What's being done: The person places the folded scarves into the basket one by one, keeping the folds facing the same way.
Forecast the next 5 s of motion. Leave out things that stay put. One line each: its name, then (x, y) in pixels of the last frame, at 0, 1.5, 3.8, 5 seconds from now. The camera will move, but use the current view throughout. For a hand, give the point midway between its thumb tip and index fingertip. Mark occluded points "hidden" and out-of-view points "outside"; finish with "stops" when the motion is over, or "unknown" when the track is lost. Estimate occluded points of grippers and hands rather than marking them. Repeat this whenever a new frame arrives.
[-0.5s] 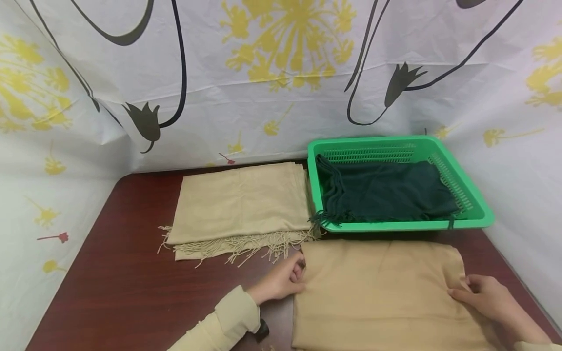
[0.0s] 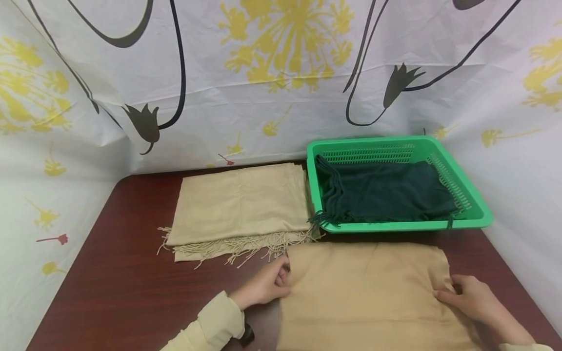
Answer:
tan folded scarf: (371, 297) (338, 300) stops
left hand: (296, 281) (263, 283) (269, 274) (264, 276)
right hand: (450, 293) (416, 295) (403, 294) (413, 283)

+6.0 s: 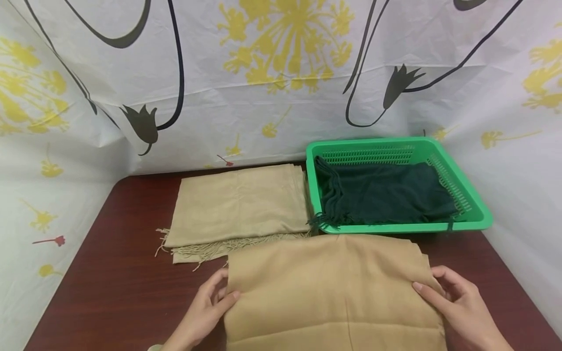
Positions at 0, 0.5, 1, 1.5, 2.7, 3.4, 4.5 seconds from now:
tan folded scarf: (332, 297) (335, 290) (342, 282) (351, 271) (373, 234) (384, 218) (385, 199)
left hand: (246, 285) (242, 281) (245, 273) (253, 256) (273, 221) (286, 196) (295, 165)
right hand: (421, 282) (430, 277) (441, 267) (454, 256) (478, 217) (481, 193) (482, 168)

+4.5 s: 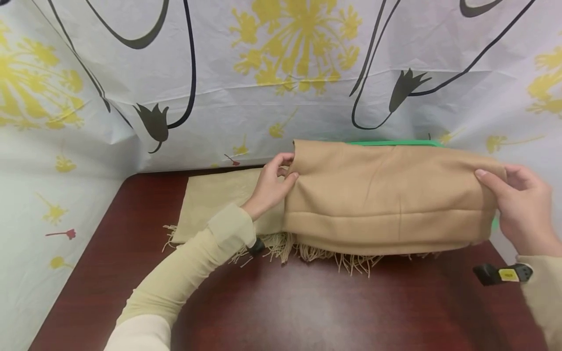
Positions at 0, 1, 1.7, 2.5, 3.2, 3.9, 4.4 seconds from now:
tan folded scarf: (391, 199) (403, 185) (398, 183) (395, 187) (390, 186) (388, 189) (388, 190)
left hand: (303, 165) (322, 145) (325, 140) (329, 145) (329, 146) (331, 152) (330, 157)
right hand: (487, 170) (494, 150) (474, 143) (459, 147) (450, 147) (442, 151) (441, 154)

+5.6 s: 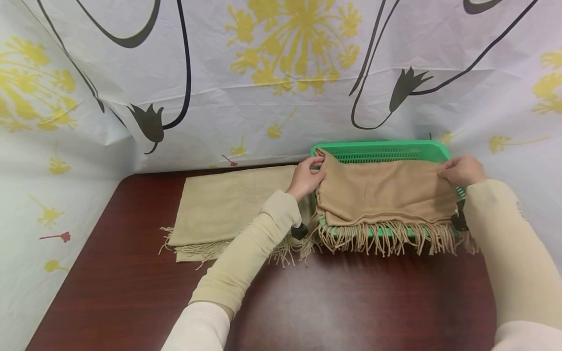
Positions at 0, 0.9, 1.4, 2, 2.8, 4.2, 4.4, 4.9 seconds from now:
left hand: (330, 164) (330, 165) (329, 164) (322, 163) (316, 165) (270, 192) (264, 199) (243, 201)

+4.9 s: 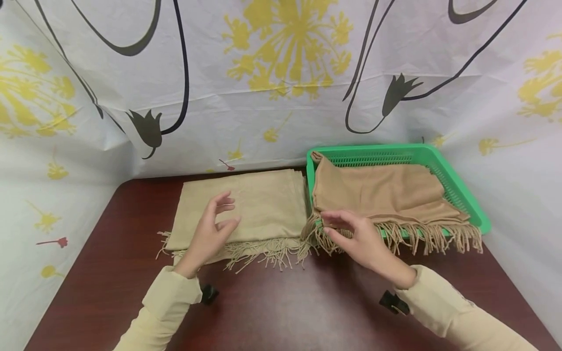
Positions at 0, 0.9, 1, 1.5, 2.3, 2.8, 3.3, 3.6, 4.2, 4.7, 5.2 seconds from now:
pale beige folded scarf: (242, 214) (242, 214) (242, 214) (242, 214) (242, 214) (241, 216) (241, 215) (241, 215) (241, 214) (239, 221) (238, 232)
left hand: (240, 203) (202, 215) (197, 217) (190, 225) (184, 235) (183, 233) (182, 231) (183, 231) (184, 234) (182, 244) (178, 259)
right hand: (329, 224) (307, 234) (304, 233) (295, 236) (296, 231) (303, 230) (306, 224) (309, 224) (305, 224) (304, 231) (305, 248)

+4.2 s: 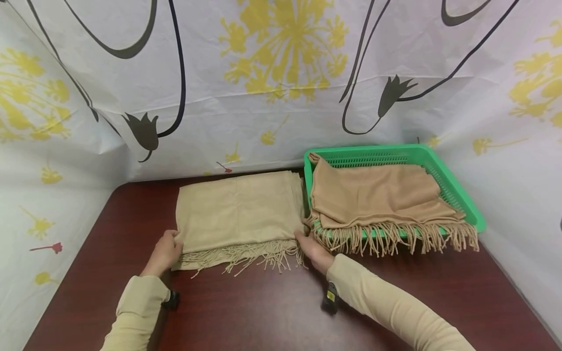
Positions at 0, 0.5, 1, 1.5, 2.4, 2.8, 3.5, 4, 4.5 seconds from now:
pale beige folded scarf: (240, 216) (237, 223) (237, 235) (237, 250) (244, 277) (246, 286) (247, 290) stops
left hand: (182, 238) (179, 247) (176, 263) (174, 281) (175, 314) (172, 328) (171, 322) (173, 297) (176, 286)
right hand: (304, 226) (303, 232) (304, 250) (312, 265) (327, 298) (331, 311) (335, 313) (343, 273) (332, 268)

